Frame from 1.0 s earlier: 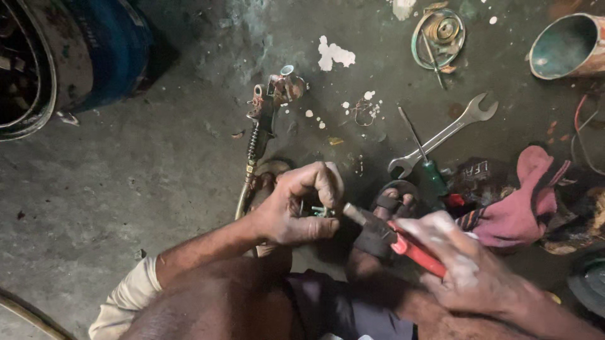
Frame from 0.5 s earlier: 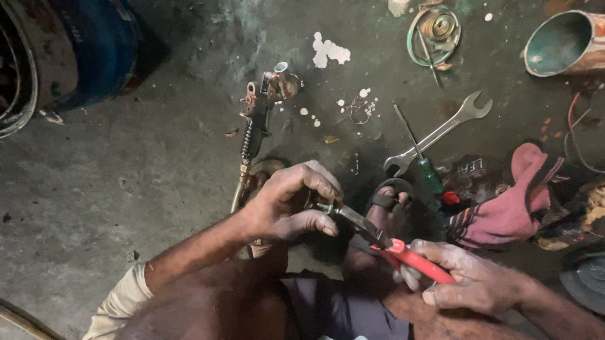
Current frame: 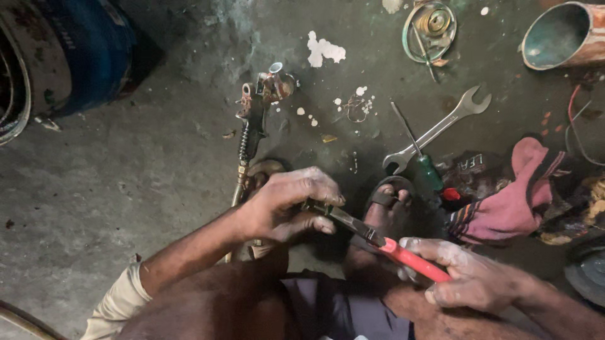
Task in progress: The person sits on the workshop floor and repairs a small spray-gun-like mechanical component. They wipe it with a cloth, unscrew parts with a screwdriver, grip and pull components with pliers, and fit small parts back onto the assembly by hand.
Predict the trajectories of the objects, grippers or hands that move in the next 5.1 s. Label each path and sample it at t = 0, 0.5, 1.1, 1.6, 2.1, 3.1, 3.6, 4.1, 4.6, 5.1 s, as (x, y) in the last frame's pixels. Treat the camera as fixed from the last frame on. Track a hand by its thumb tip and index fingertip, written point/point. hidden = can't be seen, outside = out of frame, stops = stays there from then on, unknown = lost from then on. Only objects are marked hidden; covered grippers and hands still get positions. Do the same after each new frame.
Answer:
red-handled pliers: (388, 246) (388, 206) (385, 232) (379, 233) (377, 243) (377, 242) (379, 230) (361, 243) (374, 234) (370, 247)
small metal bracket with screw: (317, 206) (324, 198) (311, 215) (306, 215) (305, 215) (307, 203) (309, 197) (302, 205) (303, 191) (305, 188)
left hand: (329, 232)/(334, 202) (329, 170)/(342, 186) (320, 217)/(321, 229) (309, 171)/(316, 140) (320, 201)/(315, 203) (324, 218)/(338, 193) (300, 240)/(296, 227) (331, 190)/(337, 175) (305, 250)/(323, 154) (297, 212)/(337, 205)
right hand: (434, 301)/(399, 265) (431, 246)/(421, 228) (427, 272)/(413, 250) (414, 280)/(381, 247) (417, 286)/(382, 258) (406, 282)/(374, 256) (407, 278)/(392, 260) (396, 289)/(375, 262) (403, 280)/(378, 258) (409, 307)/(402, 295)

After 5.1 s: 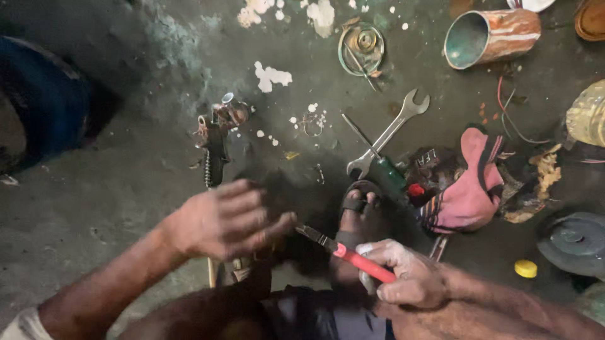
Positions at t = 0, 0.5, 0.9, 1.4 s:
red-handled pliers: (341, 251) (348, 231) (341, 247) (338, 248)
small metal bracket with screw: (272, 205) (273, 201) (271, 210) (272, 217)
left hand: (263, 228)/(297, 214) (280, 239)/(266, 168) (266, 218)/(293, 216) (281, 189)/(266, 200)
right hand: (384, 302)/(378, 292) (377, 278)/(361, 258) (381, 295)/(381, 284) (383, 291)/(352, 268)

